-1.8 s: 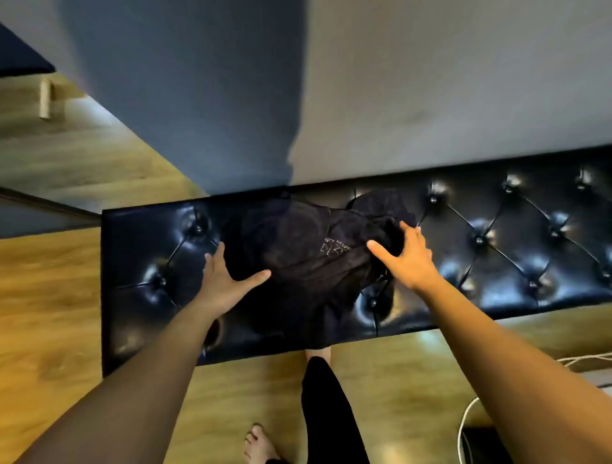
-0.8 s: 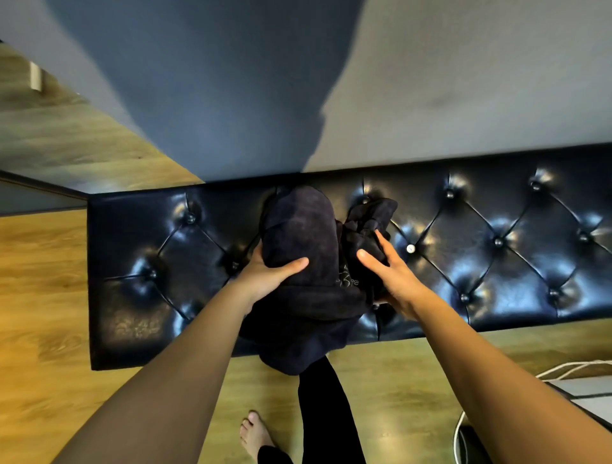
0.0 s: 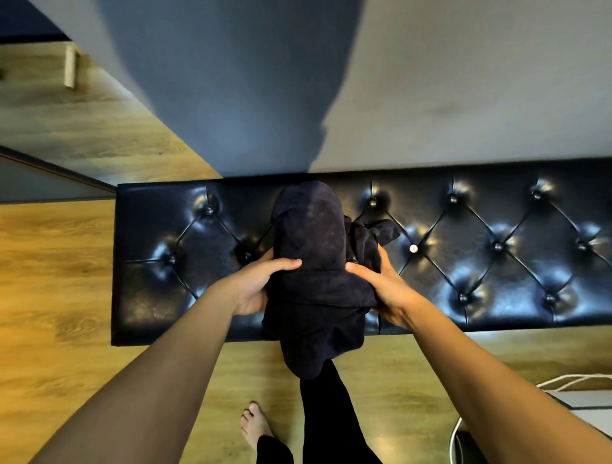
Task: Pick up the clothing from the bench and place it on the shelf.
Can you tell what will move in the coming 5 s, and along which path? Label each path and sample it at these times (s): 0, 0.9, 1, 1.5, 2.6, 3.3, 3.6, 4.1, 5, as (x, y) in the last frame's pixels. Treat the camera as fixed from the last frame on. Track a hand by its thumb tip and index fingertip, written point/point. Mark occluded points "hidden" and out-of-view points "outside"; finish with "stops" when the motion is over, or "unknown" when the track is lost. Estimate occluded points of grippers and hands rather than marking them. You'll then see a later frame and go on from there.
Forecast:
bundle of dark navy cloths: (320, 276) (139, 449) outside outside outside outside outside hidden hidden
left hand: (302, 266)/(299, 248) outside outside outside unknown
right hand: (342, 271)/(359, 238) outside/(114, 394) outside outside unknown

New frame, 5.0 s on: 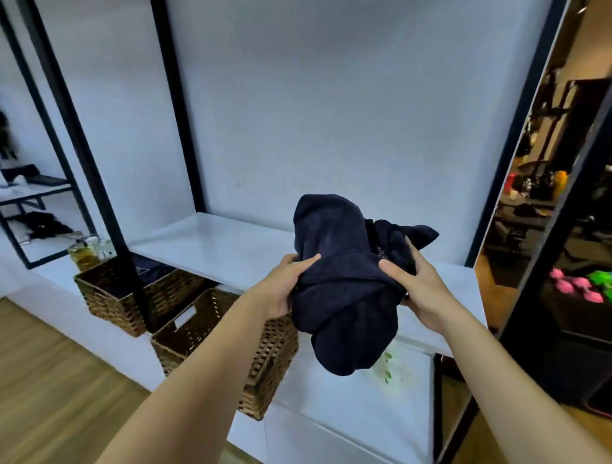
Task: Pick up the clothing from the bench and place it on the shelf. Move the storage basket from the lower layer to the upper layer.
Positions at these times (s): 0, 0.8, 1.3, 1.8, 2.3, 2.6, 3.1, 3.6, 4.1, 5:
bundle of dark navy cloths: (347, 280) (407, 295) (408, 292) (424, 276) stops
brown wicker basket: (225, 349) (225, 349) (225, 349) (225, 349) (225, 349) (244, 345) (243, 348) (234, 358) (175, 339) (165, 225)
left hand: (324, 255)/(315, 257) (379, 240)/(366, 248) (383, 278)/(379, 243) (318, 250)/(315, 232) (203, 325)/(202, 300) (177, 333)/(176, 318) (174, 321)/(171, 330) (161, 329)/(161, 338) (87, 296)/(89, 307) (88, 200)/(89, 206)
right hand: (378, 261)/(392, 233) (419, 246)/(442, 254) (381, 270)/(419, 249) (307, 256)/(335, 221) (234, 350)/(258, 323) (242, 363)/(269, 348) (270, 354)/(272, 354) (255, 381)/(255, 381) (175, 388)/(165, 388) (184, 239)/(176, 220)

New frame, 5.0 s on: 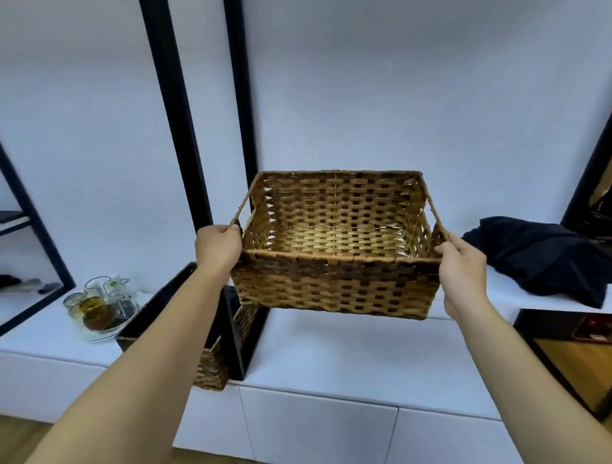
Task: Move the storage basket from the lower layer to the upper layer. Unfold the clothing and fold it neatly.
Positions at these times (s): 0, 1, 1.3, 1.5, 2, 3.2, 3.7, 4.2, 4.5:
brown wicker basket: (337, 244) (309, 238) (302, 237) (311, 236) (318, 235) (317, 231) (296, 241) stops
left hand: (232, 228)/(238, 235) (237, 199)/(247, 209) (233, 199)/(242, 205) (236, 198)/(241, 196) (234, 197)/(241, 196) (289, 199)/(268, 184) (399, 231)/(397, 198) (538, 252)/(515, 222) (549, 239)/(527, 213)
right hand: (443, 251)/(426, 232) (377, 201)/(370, 199) (369, 205)/(360, 197) (371, 203)/(362, 198) (369, 199)/(364, 201) (343, 209)/(366, 194) (413, 225)/(431, 207) (576, 231)/(589, 224) (578, 233)/(577, 231)

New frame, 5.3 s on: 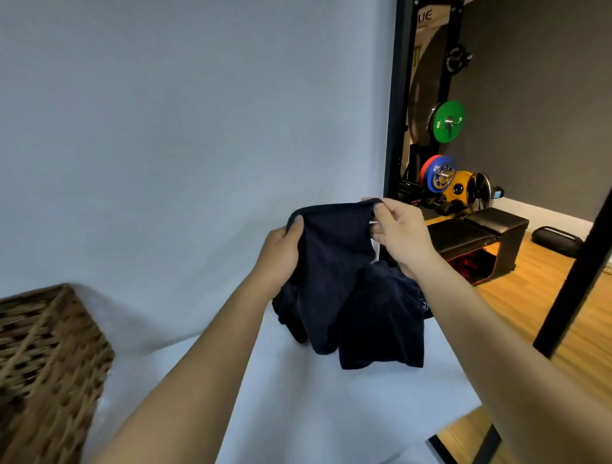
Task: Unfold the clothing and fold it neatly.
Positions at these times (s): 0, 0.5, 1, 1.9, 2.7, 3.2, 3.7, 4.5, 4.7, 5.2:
navy towel with white logo: (327, 268) (251, 298) (181, 381) outside outside outside outside outside outside (238, 357)
left hand: (299, 210)/(317, 228) (202, 246)/(199, 270) (149, 348)/(138, 379) (145, 345)/(146, 359) (222, 446)/(174, 463) (136, 394)/(114, 383) (130, 437)/(134, 402) (238, 363)/(244, 350) (239, 352)/(243, 349) (102, 231)/(117, 229)
right hand: (375, 203)/(357, 200) (295, 231)/(289, 247) (221, 300)/(234, 318) (234, 417)/(251, 377) (227, 413)/(243, 411) (284, 361)/(286, 369) (266, 365)/(266, 375) (334, 428)/(333, 427) (343, 401)/(342, 402) (291, 283)/(278, 284)

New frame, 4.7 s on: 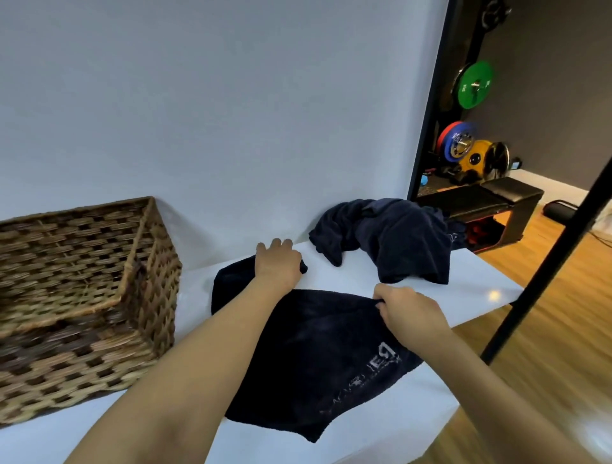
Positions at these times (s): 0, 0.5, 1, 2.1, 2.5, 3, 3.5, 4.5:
navy towel with white logo: (311, 344) (314, 245) (298, 284) (311, 299) (316, 304) (315, 308) (289, 272) (246, 247)
left hand: (291, 264)/(293, 264) (208, 141)/(217, 141) (244, 251)/(246, 261) (258, 250)/(275, 260) (252, 257)/(264, 240) (266, 275)/(281, 252) (215, 192)/(225, 186) (134, 152)/(141, 148)
right hand: (383, 295)/(381, 298) (358, 190)/(350, 188) (321, 291)/(333, 290) (287, 284)/(303, 291) (282, 264)/(265, 256) (287, 262)/(277, 261) (332, 251)/(330, 255) (377, 225)/(361, 228)

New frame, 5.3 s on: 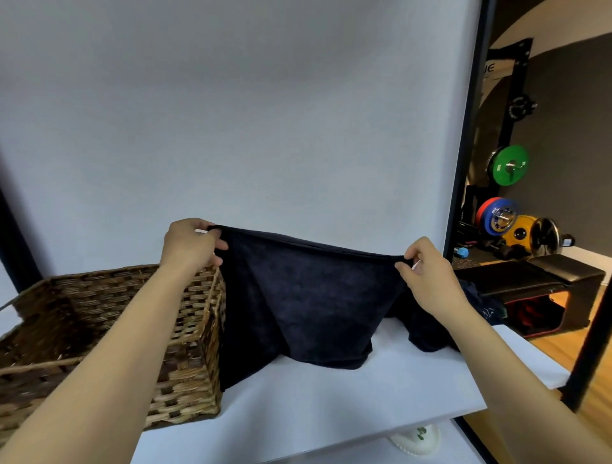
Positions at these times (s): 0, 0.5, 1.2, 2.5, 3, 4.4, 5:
navy towel with white logo: (301, 301) (301, 286) (327, 280) (334, 220) (340, 350) (288, 365) (283, 366)
left hand: (212, 228)/(214, 227) (194, 207)/(189, 214) (201, 179)/(215, 184) (234, 172)/(235, 193) (254, 397)/(256, 403) (251, 429)/(254, 406) (250, 419)/(253, 411)
right hand: (399, 261)/(405, 256) (415, 204)/(410, 210) (457, 174)/(456, 180) (429, 181)/(423, 193) (423, 365)/(424, 357) (260, 422)/(253, 411) (345, 423)/(328, 401)

